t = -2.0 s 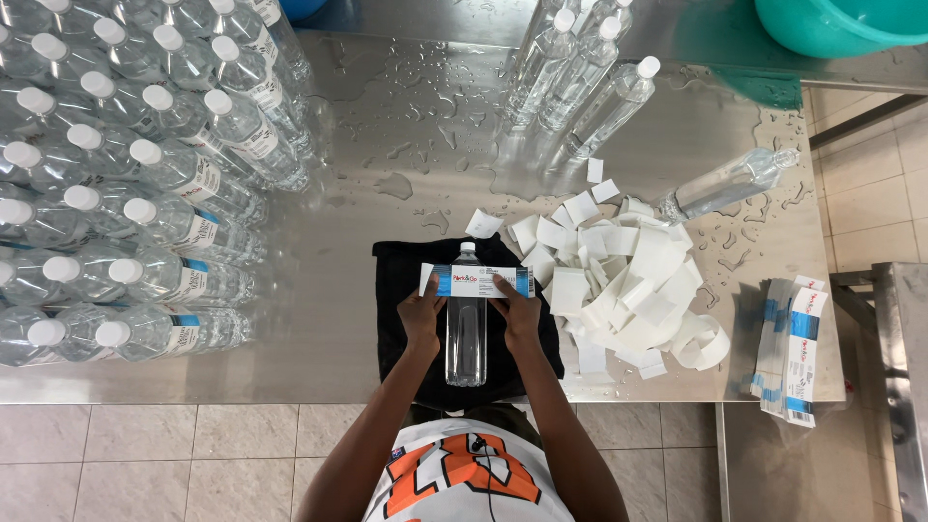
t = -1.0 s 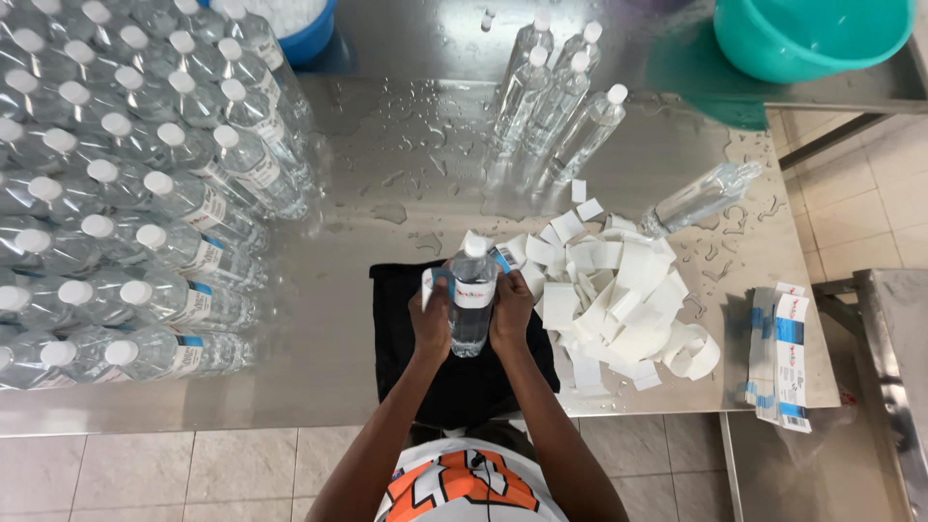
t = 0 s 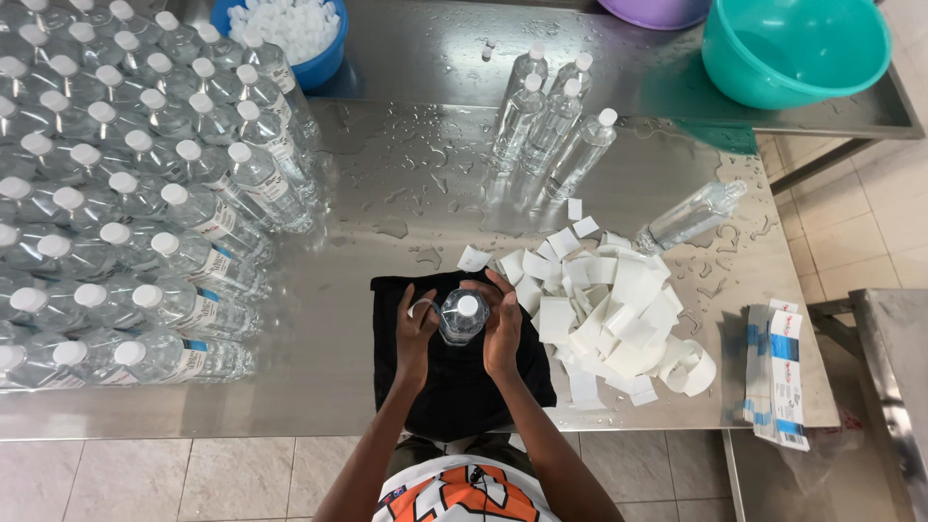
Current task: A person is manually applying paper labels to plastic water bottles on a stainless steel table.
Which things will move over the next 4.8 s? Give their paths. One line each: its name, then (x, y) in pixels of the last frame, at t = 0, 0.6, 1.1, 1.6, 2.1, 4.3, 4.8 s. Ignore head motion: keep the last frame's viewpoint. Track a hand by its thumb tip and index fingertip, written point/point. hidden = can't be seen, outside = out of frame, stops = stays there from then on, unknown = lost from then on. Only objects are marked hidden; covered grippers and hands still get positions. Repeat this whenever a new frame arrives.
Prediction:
clear water bottle: (463, 316) (463, 314) (464, 311) (462, 316) (437, 304) hidden (251, 227)
clear water bottle: (579, 157) (579, 157) (579, 157) (579, 157) (579, 157) (398, 227) (453, 337)
blue and white label: (435, 310) (435, 302) (460, 290) (462, 326) (427, 318) hidden (253, 230)
blue and white label: hidden hidden hidden hidden hidden (751, 338) (689, 335)
left hand: (439, 316)/(414, 290) (450, 358)/(436, 320) (426, 321)/(452, 291) (429, 292)/(479, 295) (334, 350)/(371, 345) (408, 252)/(394, 236) (478, 306)/(438, 302)
right hand: (518, 303)/(490, 277) (495, 306)/(466, 289) (440, 339)/(475, 300) (437, 340)/(474, 297) (413, 338)/(449, 297) (742, 369)/(762, 346) unknown

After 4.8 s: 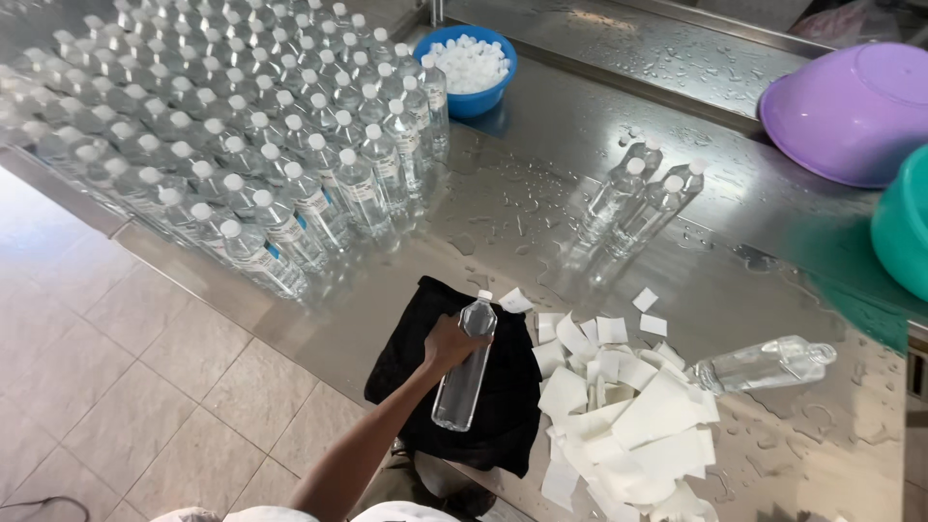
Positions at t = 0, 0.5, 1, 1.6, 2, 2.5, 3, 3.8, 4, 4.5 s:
blue and white label: (703, 495) (606, 433) (501, 366) (442, 316) (424, 323) (512, 365) (527, 391) (561, 416) (553, 416) (523, 406)
left hand: (498, 347)/(469, 328) (496, 354)/(466, 318) (468, 333)/(482, 311) (417, 324)/(422, 326) (412, 320)/(425, 332) (432, 373)/(460, 362) (497, 395)/(514, 385) (542, 411)/(551, 406) (544, 410)/(546, 407) (513, 388)/(530, 386)

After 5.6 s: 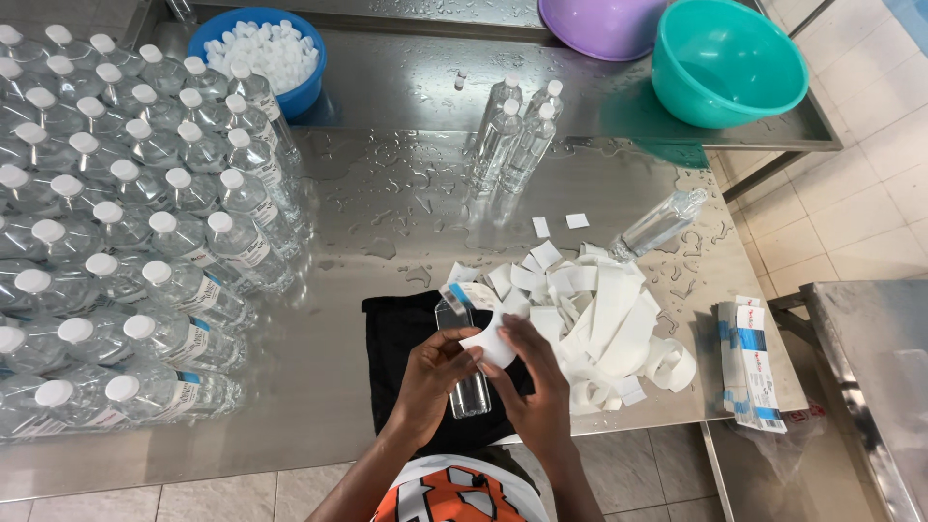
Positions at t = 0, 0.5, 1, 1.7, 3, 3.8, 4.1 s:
blue and white label: (486, 331) (476, 357) (528, 347) (587, 381) (565, 343) (640, 381) (688, 360)
white backing strip: hidden hidden (554, 324) (574, 345) (619, 323) stops
left hand: (478, 360)/(480, 344) (489, 358)/(493, 346) (531, 364)/(532, 362) (576, 374)/(575, 378) (557, 334)/(553, 321) (594, 293)/(595, 300) (646, 310)/(635, 282)
right hand: (493, 372)/(506, 337) (501, 368)/(503, 346) (570, 352)/(574, 359) (595, 367)/(575, 344) (567, 351)/(574, 358) (667, 375)/(664, 364) (736, 366)/(715, 359)

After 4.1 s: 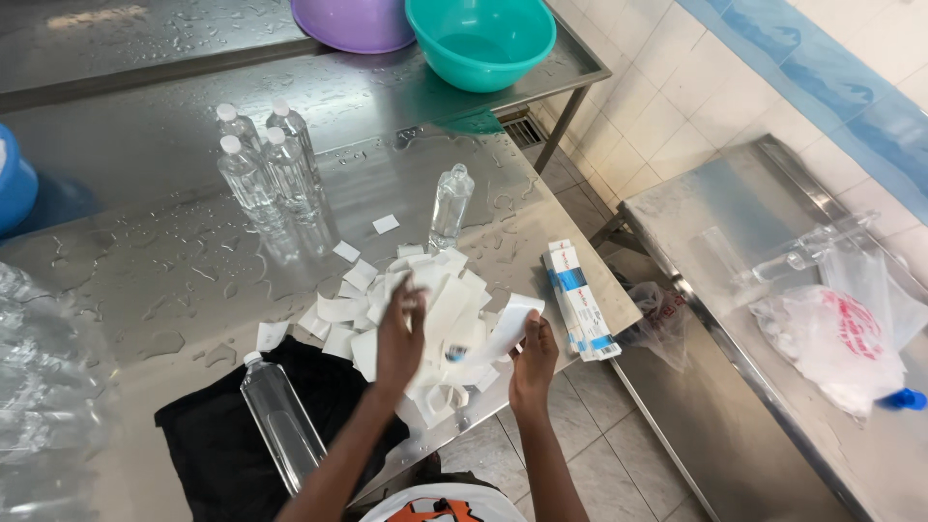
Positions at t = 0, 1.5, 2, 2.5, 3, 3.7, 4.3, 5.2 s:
clear water bottle: (284, 425) (284, 425) (284, 425) (284, 425) (281, 425) (248, 399) (265, 421) (244, 430)
blue and white label: (496, 334) (275, 401) (276, 387) (276, 386) (276, 390) (263, 401) (239, 437) (213, 447)
left hand: (424, 310)/(413, 283) (240, 423)/(242, 430) (240, 403)/(244, 414) (243, 399)/(245, 410) (259, 402)/(252, 407) (226, 401)/(233, 386) (244, 441)/(235, 416) (288, 465)/(238, 451)
right hand: (534, 323)/(520, 322) (304, 386)/(311, 388) (309, 372)/(316, 378) (307, 370)/(313, 377) (299, 375)/(303, 384) (288, 363)/(280, 362) (312, 387)/(311, 375) (283, 390)/(249, 390)

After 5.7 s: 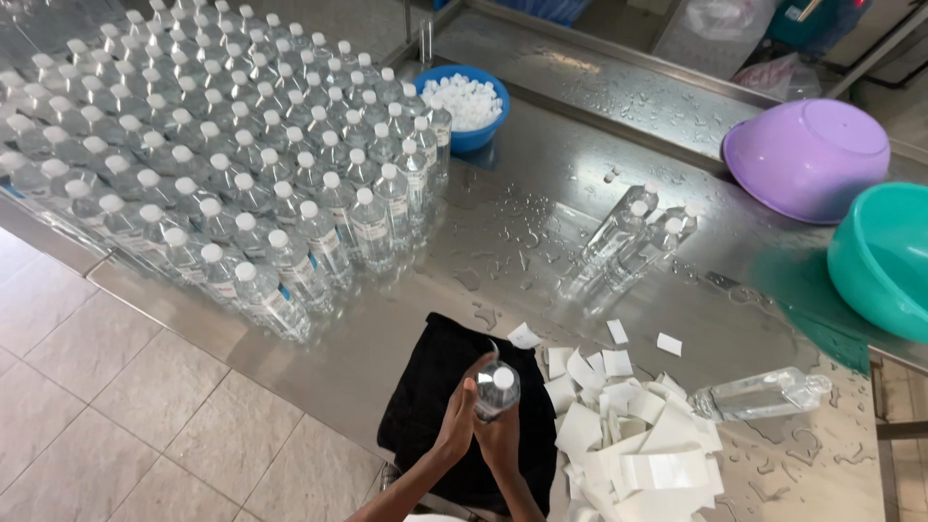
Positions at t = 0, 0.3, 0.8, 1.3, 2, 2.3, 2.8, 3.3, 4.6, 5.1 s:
clear water bottle: (496, 390) (500, 388) (501, 395) (380, 304) hidden hidden hidden hidden (360, 257) (360, 257)
clear water bottle: (615, 239) (615, 239) (615, 239) (615, 239) (615, 239) (615, 239) (615, 239) (596, 253) (483, 405) (483, 398)
blue and white label: (490, 389) (490, 400) (486, 399) (373, 311) hidden hidden hidden hidden hidden (363, 260)
blue and white label: hidden hidden hidden hidden hidden hidden hidden outside (546, 414) (488, 353)
left hand: (473, 391)/(492, 364) (482, 365)/(513, 371) (465, 353)/(507, 350) (283, 394)/(309, 376) (382, 360)/(399, 379) (458, 328)/(459, 357) (648, 264)/(615, 200) (603, 249)/(590, 223) (499, 359)/(509, 357) (460, 355)/(469, 343)
right hand: (463, 411)/(498, 380) (464, 413)/(496, 379) (472, 423)/(488, 400) (358, 332)/(389, 302) (505, 426)/(519, 410) outside outside outside (564, 446)/(568, 429) (535, 404)/(540, 388)

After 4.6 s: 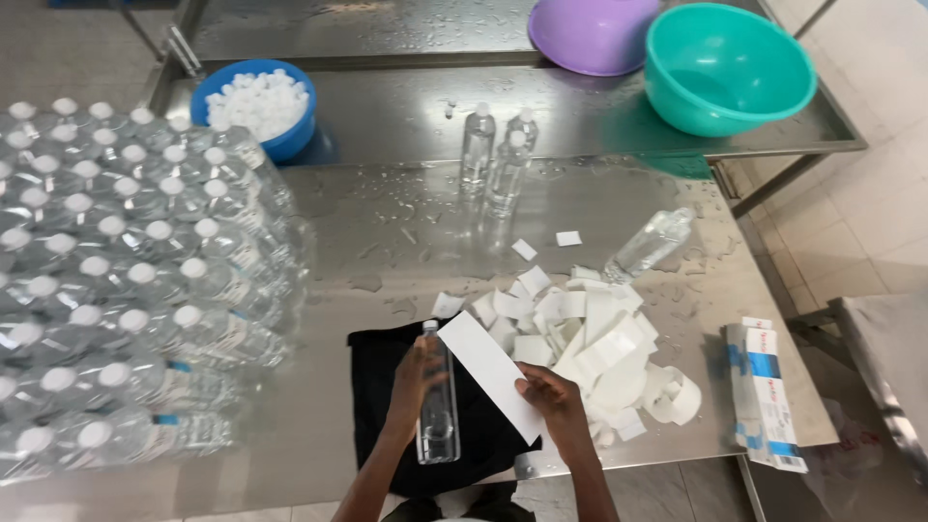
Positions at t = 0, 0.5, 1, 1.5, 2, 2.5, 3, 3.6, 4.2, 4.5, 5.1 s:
blue and white label: (492, 374) (408, 360) (399, 389) (459, 394) (504, 377) (523, 381) (521, 417) (491, 431) (530, 376) (577, 392) (625, 400)
white backing strip: hidden hidden hidden hidden (544, 346) (557, 348) (576, 342) (599, 329) stops
left hand: (424, 353)/(435, 341) (381, 379)/(387, 359) (390, 391)/(403, 386) (452, 394)/(461, 385) (474, 389)/(485, 384) (488, 387)/(499, 378) (493, 414)/(496, 416) (449, 411)/(454, 415) (524, 369)/(522, 346) (570, 380)/(575, 363) (566, 313)/(571, 314)
right hand: (519, 393)/(516, 374) (473, 382)/(470, 364) (407, 415)/(416, 381) (490, 393)/(481, 393) (591, 351)/(558, 346) (560, 374)/(549, 362) (587, 344)/(582, 357) (627, 328)/(619, 339) (538, 387)/(542, 388) (576, 384)/(573, 381) (638, 379)/(633, 371)

